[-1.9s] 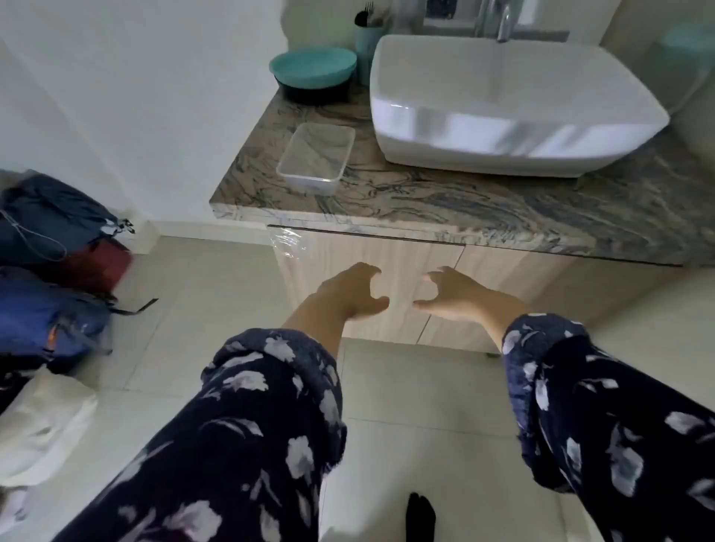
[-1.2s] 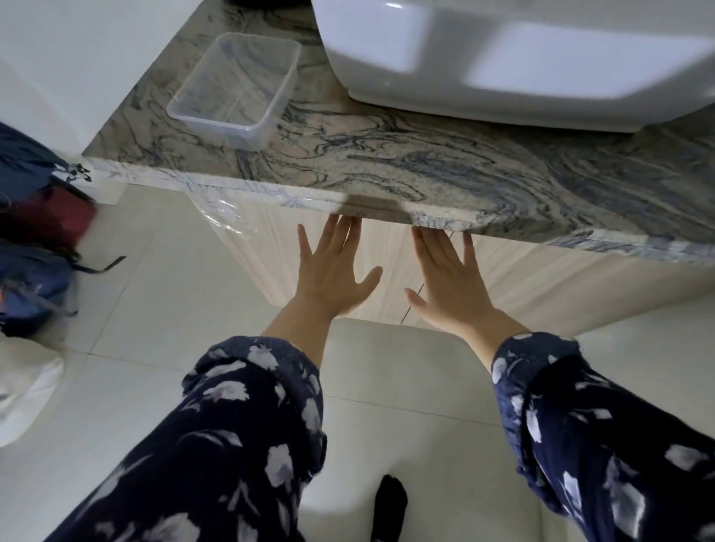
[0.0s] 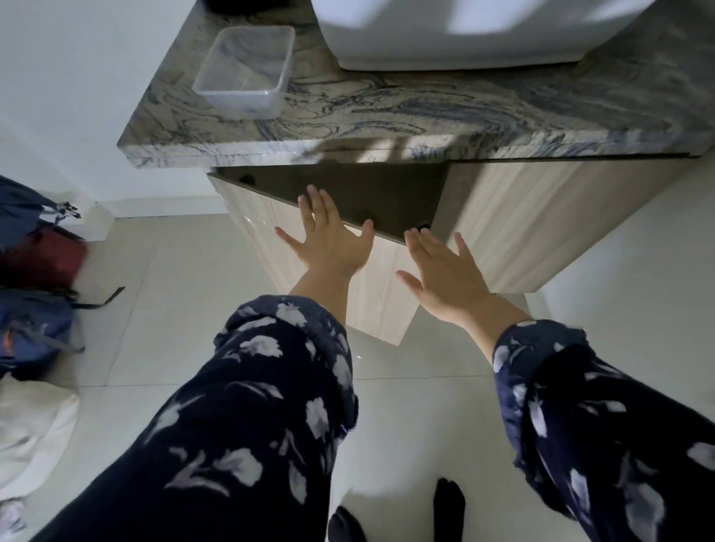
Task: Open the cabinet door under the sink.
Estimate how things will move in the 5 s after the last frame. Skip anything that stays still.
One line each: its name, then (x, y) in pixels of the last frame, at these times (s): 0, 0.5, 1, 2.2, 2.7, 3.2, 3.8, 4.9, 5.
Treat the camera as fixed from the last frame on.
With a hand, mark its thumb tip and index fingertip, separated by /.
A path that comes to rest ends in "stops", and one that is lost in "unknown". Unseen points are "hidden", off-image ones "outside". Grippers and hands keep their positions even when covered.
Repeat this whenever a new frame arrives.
light wood cabinet door: (335, 257) (309, 290) (257, 305) (205, 307) stops
light wood cabinet door: (536, 218) (536, 218) (536, 218) (536, 218) (536, 218) (539, 219) (547, 252) (648, 304) (667, 300)
left hand: (367, 220)/(321, 190) (331, 266)/(292, 235) (260, 307)/(243, 266) (331, 307)/(323, 266) (466, 221)/(443, 172) (470, 216)/(439, 166) (519, 310)/(487, 243) outside outside
right hand: (397, 269)/(407, 228) (375, 340)/(357, 292) (280, 416)/(268, 347) (375, 312)/(371, 269) (477, 216)/(489, 171) (488, 194)/(498, 157) (527, 226)/(543, 202) outside outside

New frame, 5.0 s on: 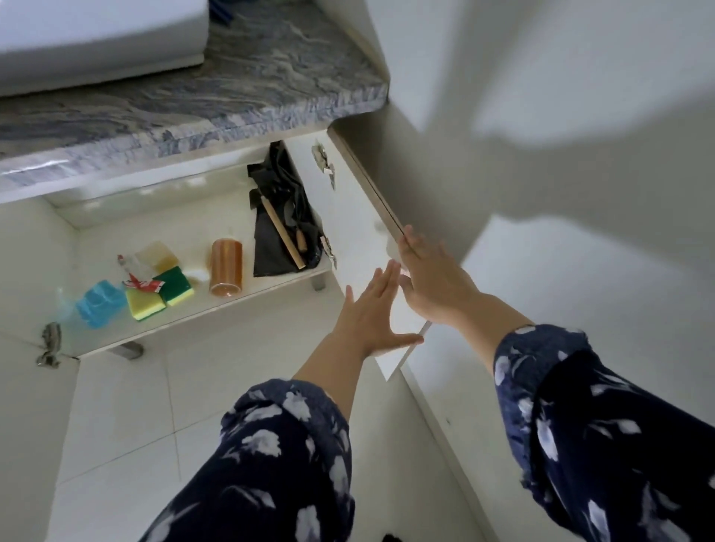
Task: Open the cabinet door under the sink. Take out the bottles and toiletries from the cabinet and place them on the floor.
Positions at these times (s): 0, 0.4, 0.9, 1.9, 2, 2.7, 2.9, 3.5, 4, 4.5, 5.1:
light wood cabinet door: (374, 248) (385, 241) (403, 232) (403, 232) (403, 232) hidden hidden hidden hidden hidden hidden
large orange pump bottle: (226, 266) (226, 266) (226, 266) (226, 266) (226, 266) (227, 266) (225, 268) (139, 352) (124, 469) (125, 490) (123, 480)
left hand: (424, 335)/(397, 262) (407, 316)/(404, 290) (260, 314)/(255, 291) (202, 285)/(198, 274) (212, 278)/(204, 267) (231, 272)/(211, 260) (232, 283)/(208, 266) (169, 363)/(107, 353) (153, 466)/(90, 493) (147, 481)/(95, 513) (92, 462)/(73, 456)
right hand: (401, 269)/(403, 228) (415, 275)/(411, 241) (302, 291)/(285, 276) (227, 269)/(228, 262) (231, 265)/(234, 256) (215, 259)/(229, 235) (213, 265)/(227, 242) (135, 360)/(128, 319) (130, 476)/(107, 450) (141, 497)/(106, 473) (156, 415)/(130, 402)

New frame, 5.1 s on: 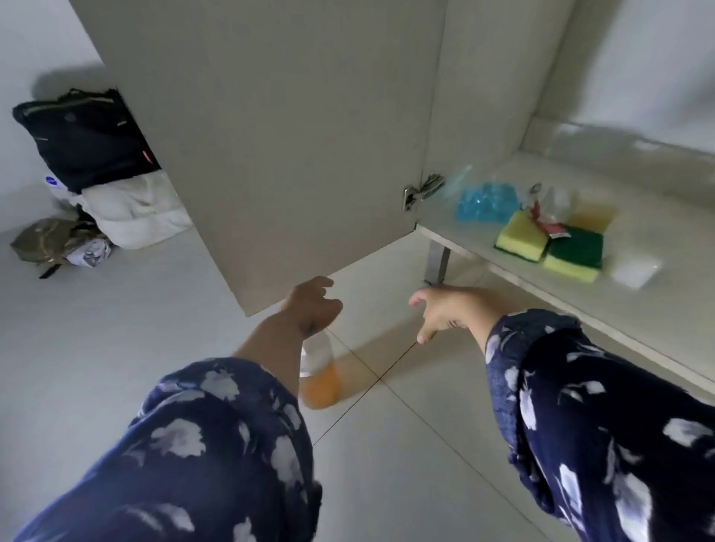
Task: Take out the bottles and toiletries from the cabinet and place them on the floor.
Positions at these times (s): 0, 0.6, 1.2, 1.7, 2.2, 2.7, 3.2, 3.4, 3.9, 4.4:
small clear pump bottle: (560, 204) (560, 204) (560, 204) (560, 204) (567, 195) (569, 191) (526, 157) (464, 199) (404, 300) (394, 311)
square yellow pump bottle: (593, 215) (593, 215) (593, 215) (593, 215) (585, 212) (595, 215) (560, 172) (504, 214) (439, 306) (423, 311)
left hand: (333, 303)/(333, 280) (556, 250)/(561, 233) (565, 203)/(574, 191) (506, 197)/(501, 189) (574, 193)/(558, 186) (573, 204)/(557, 183) (524, 175)/(509, 134) (464, 216)/(446, 177) (407, 314)/(391, 284) (402, 321)/(383, 301)
right hand: (415, 342)/(410, 300) (645, 258)/(654, 245) (622, 199)/(635, 198) (575, 199)/(589, 191) (574, 198)/(590, 194) (596, 202)/(596, 193) (545, 177)/(565, 152) (492, 221)/(509, 193) (431, 318)/(443, 289) (415, 325)/(439, 305)

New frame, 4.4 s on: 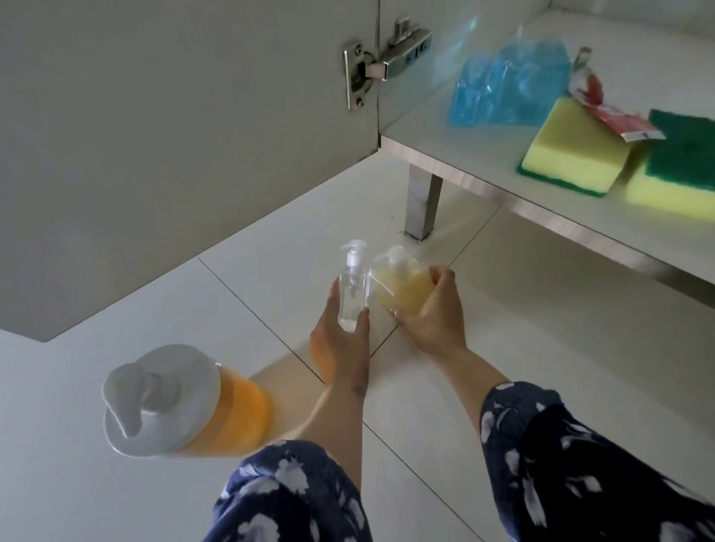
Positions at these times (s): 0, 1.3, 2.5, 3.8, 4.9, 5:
small clear pump bottle: (352, 291) hidden hidden (352, 310) stops
square yellow pump bottle: (401, 284) (413, 296) stops
red and white toothpaste tube: (618, 118) hidden (612, 110) (454, 383) (463, 359) (463, 359)
red toothbrush: (591, 83) (591, 83) (619, 73) (505, 367) (498, 370) (498, 370)
left hand: (366, 306)/(334, 274) (546, 125)/(514, 92) (636, 85)/(605, 61) (464, 402)/(465, 356) (492, 265)/(500, 245) (497, 209)/(503, 191)
right hand: (389, 308)/(426, 273) (676, 114)/(624, 96) (620, 62)/(609, 66) (513, 402)/(503, 345) (555, 323)/(536, 277) (583, 253)/(564, 222)

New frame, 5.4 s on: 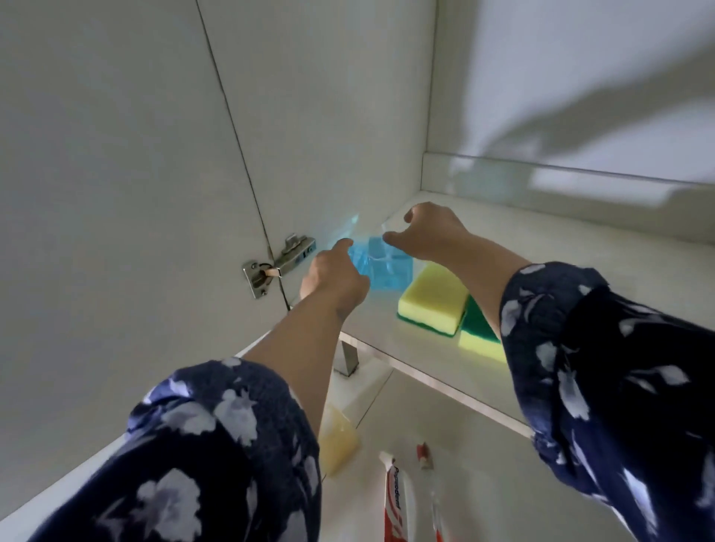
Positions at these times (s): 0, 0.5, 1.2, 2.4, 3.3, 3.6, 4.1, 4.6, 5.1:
slim blue pump bottle: (359, 257) (356, 254) (286, 369) (260, 541) hidden hidden hidden hidden outside
square blue pump bottle: (390, 264) (391, 269) (356, 351) (314, 528) outside stops
yellow-topped sponge: (433, 298) (433, 298) (433, 298) (433, 298) (433, 298) (433, 298) (438, 294) (330, 392) outside
green-topped sponge: (480, 332) (480, 332) (480, 332) (480, 332) (480, 332) (480, 332) (484, 316) (409, 385) outside
left hand: (362, 275)/(352, 237) (359, 270)/(345, 247) (298, 410)/(277, 355) outside (403, 401)/(389, 360) (443, 329)/(437, 284) (444, 314)/(431, 291) (352, 410)/(335, 373) outside
right hand: (387, 234)/(405, 236) (363, 249)/(382, 252) (338, 372)/(379, 304) outside/(339, 497) (467, 399)/(460, 345) (474, 322)/(491, 319) (460, 309)/(504, 279) (382, 405)/(399, 339) outside

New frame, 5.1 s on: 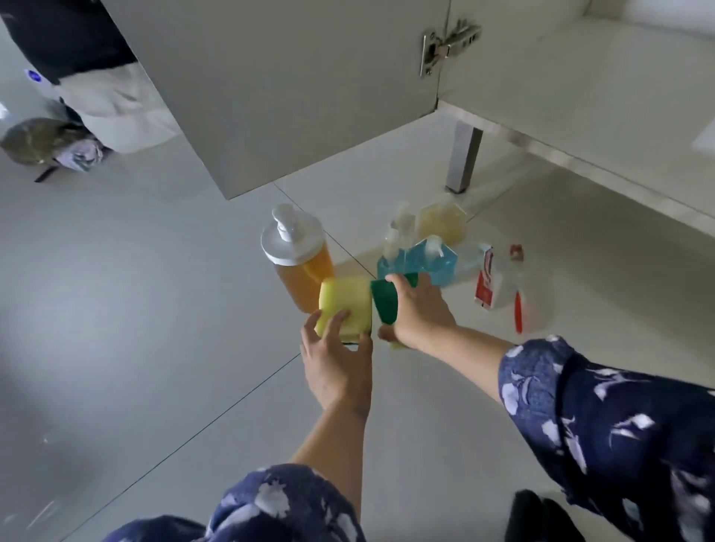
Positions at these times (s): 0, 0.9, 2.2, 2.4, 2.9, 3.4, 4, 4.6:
yellow-topped sponge: (345, 308) hidden hidden hidden (397, 307) (397, 307) (397, 307) hidden
green-topped sponge: (393, 304) hidden hidden hidden hidden (451, 323) (451, 323) hidden
white pump bottle: outside outside (636, 103) (599, 92) (497, 240) (467, 271) (462, 283) hidden
left hand: (364, 328)/(347, 307) (496, 204)/(500, 191) (700, 46)/(605, 84) (657, 45)/(573, 36) (524, 235)/(470, 205) (489, 285)/(446, 255) (486, 284)/(431, 238) (603, 130)/(608, 126)
right hand: (381, 328)/(388, 276) (585, 184)/(584, 166) (632, 121)/(664, 86) (599, 162)/(635, 134) (604, 162)/(628, 138) (605, 160)/(627, 137) (604, 161)/(627, 138) (638, 144)/(632, 140)

